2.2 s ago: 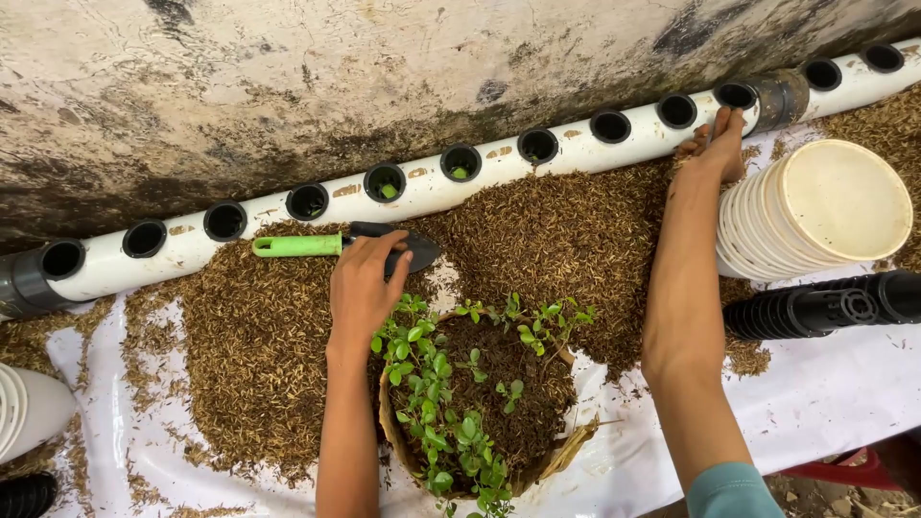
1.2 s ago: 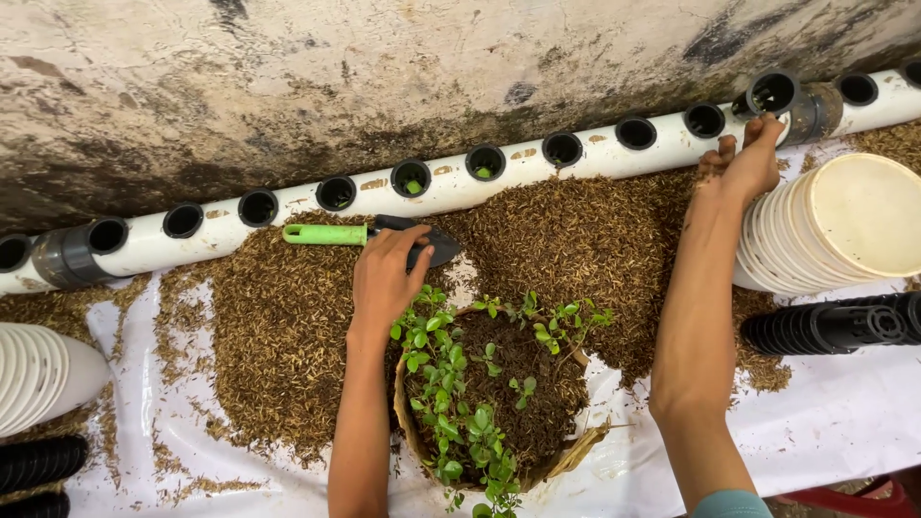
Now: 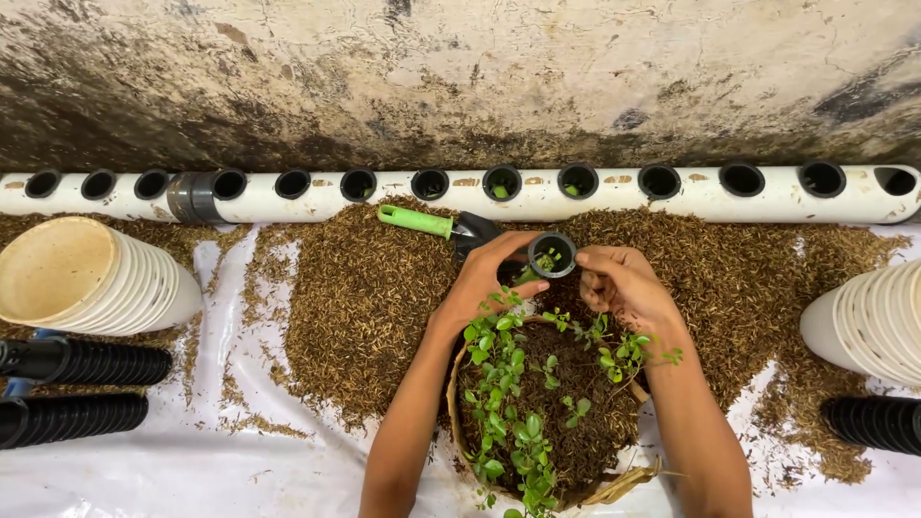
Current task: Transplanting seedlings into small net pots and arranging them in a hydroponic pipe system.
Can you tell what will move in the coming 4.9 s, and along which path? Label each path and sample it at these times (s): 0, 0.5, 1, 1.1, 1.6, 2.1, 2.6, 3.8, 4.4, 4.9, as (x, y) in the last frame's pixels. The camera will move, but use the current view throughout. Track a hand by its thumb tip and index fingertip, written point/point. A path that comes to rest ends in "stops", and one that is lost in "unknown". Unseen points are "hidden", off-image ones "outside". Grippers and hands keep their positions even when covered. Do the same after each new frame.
small black net pot: (550, 256) (554, 268) (558, 277) (560, 276) (559, 275) (558, 276) (558, 274) (548, 263) (559, 275) (559, 275)
left hand: (549, 280)/(551, 231) (557, 286)/(556, 245) (558, 295)/(566, 251) (558, 295)/(567, 251) (554, 295)/(565, 247) (555, 292)/(566, 246) (552, 294)/(564, 248) (558, 279)/(558, 233) (562, 295)/(565, 246) (561, 294)/(564, 246)
right hand: (581, 258)/(580, 267) (628, 245)/(622, 233) (602, 260)/(594, 248) (589, 263)/(580, 253) (592, 263)/(582, 253) (612, 264)/(602, 259) (598, 282)/(569, 277) (570, 284)/(568, 262) (574, 298)/(560, 277) (572, 298)/(564, 284)

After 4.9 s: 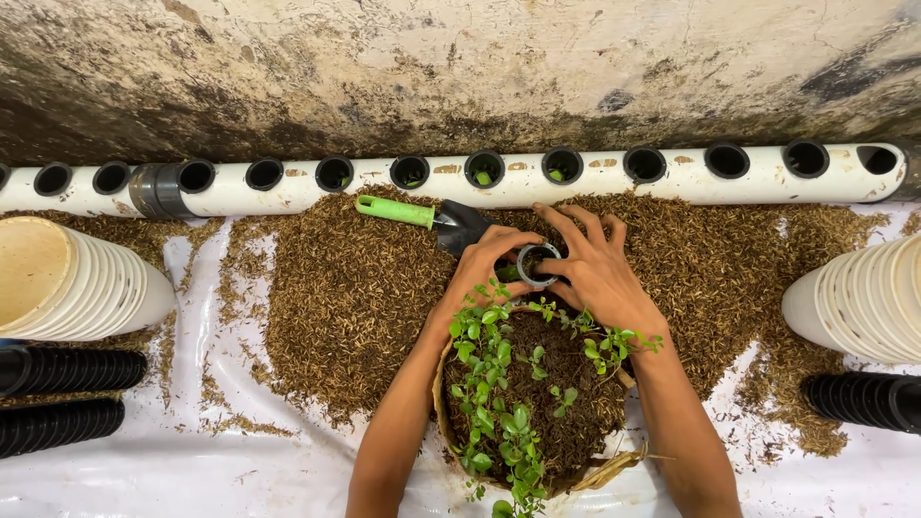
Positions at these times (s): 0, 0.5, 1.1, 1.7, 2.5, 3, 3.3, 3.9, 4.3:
right hand: (552, 287)/(543, 272) (552, 284)/(541, 262) (553, 286)/(546, 274) (577, 250)/(568, 220) (572, 255)/(549, 245) (587, 244)/(583, 226) (582, 245)/(572, 234) (589, 245)/(570, 240) (572, 272)/(544, 266)

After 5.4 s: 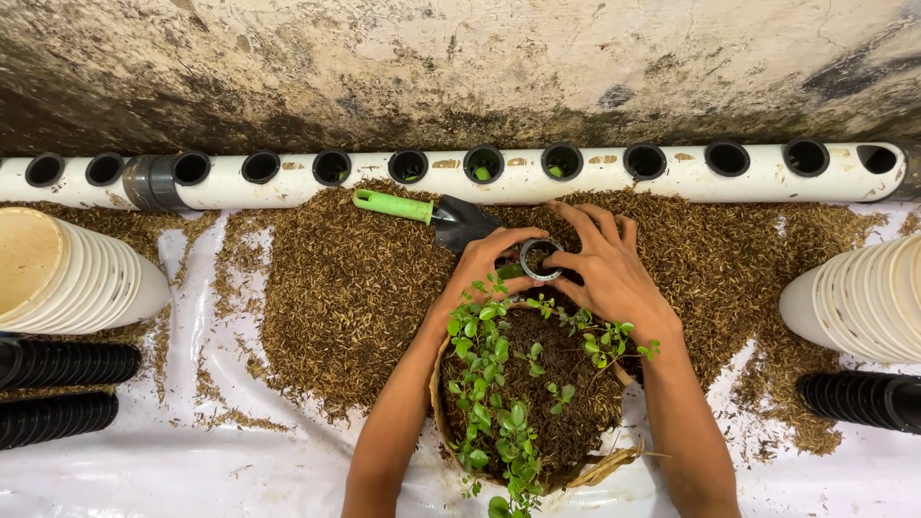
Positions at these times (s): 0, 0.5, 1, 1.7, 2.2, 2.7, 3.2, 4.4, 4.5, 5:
right hand: (554, 284)/(548, 268) (555, 285)/(543, 266) (558, 288)/(537, 265) (556, 289)/(550, 267) (558, 286)/(554, 269) (559, 284)/(547, 269) (559, 283)/(542, 267) (584, 245)/(577, 231) (576, 248)/(566, 235) (576, 251)/(553, 247)

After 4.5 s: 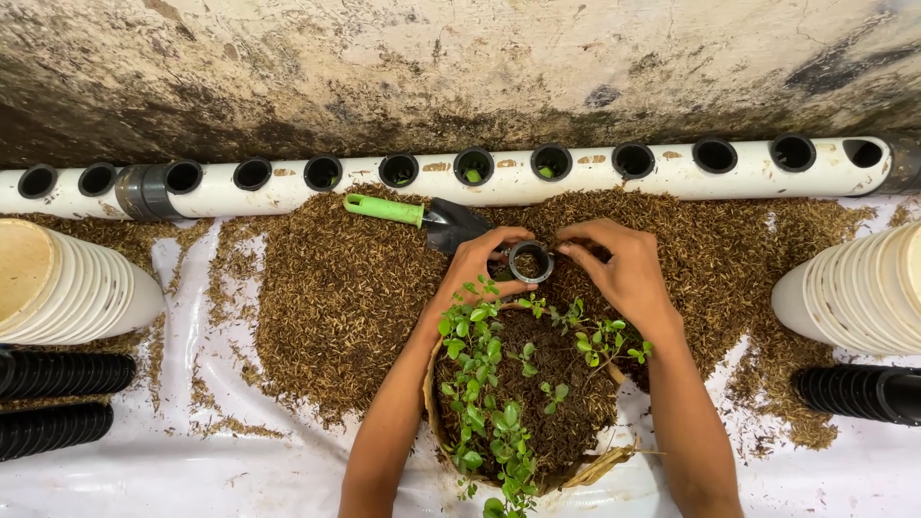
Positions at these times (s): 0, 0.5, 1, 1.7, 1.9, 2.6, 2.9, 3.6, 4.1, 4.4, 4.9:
left hand: (535, 284)/(533, 233) (533, 279)/(532, 229) (531, 279)/(531, 233) (533, 284)/(536, 236) (535, 280)/(538, 233) (534, 283)/(533, 259) (534, 277)/(529, 255) (537, 282)/(542, 231) stops
right hand: (567, 248)/(557, 235) (567, 251)/(544, 247) (554, 276)/(543, 265) (552, 277)/(547, 272) (552, 279)/(544, 266) (546, 280)/(550, 269) (547, 280)/(546, 271) (547, 283)/(536, 264) (547, 284)/(533, 271) stops

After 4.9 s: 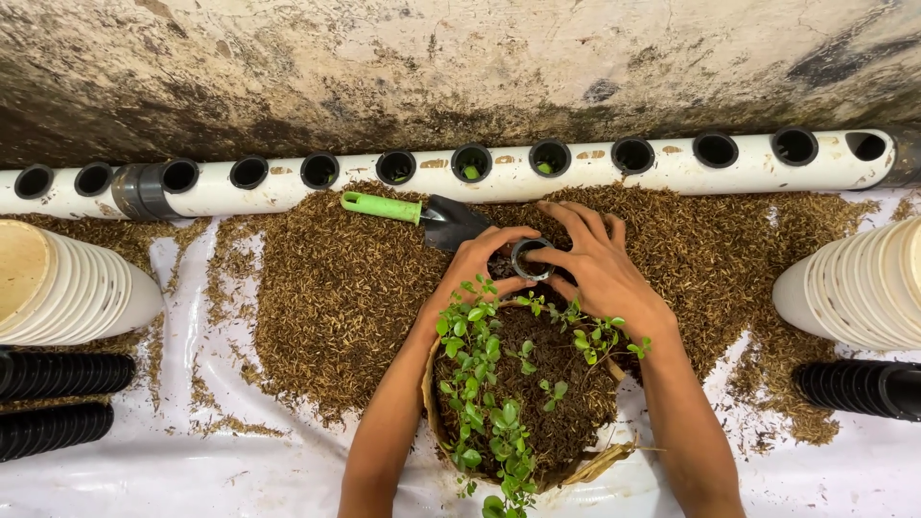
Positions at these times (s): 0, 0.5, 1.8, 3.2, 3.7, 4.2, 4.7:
right hand: (552, 281)/(533, 261) (556, 278)/(545, 267) (562, 253)/(552, 247) (564, 258)/(543, 253) (577, 273)/(535, 272) stops

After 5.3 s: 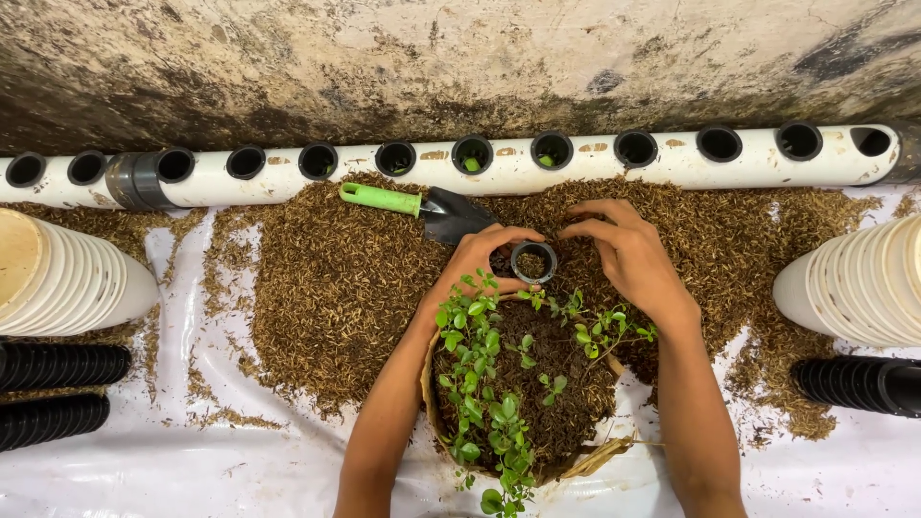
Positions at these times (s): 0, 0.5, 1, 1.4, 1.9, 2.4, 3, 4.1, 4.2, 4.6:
right hand: (603, 237)/(564, 235) (585, 263)/(544, 268) (577, 247)/(567, 222) (585, 248)/(577, 241) (573, 254)/(549, 245) (579, 256)/(573, 244) (573, 249)/(547, 241) (560, 256)/(548, 248) stops

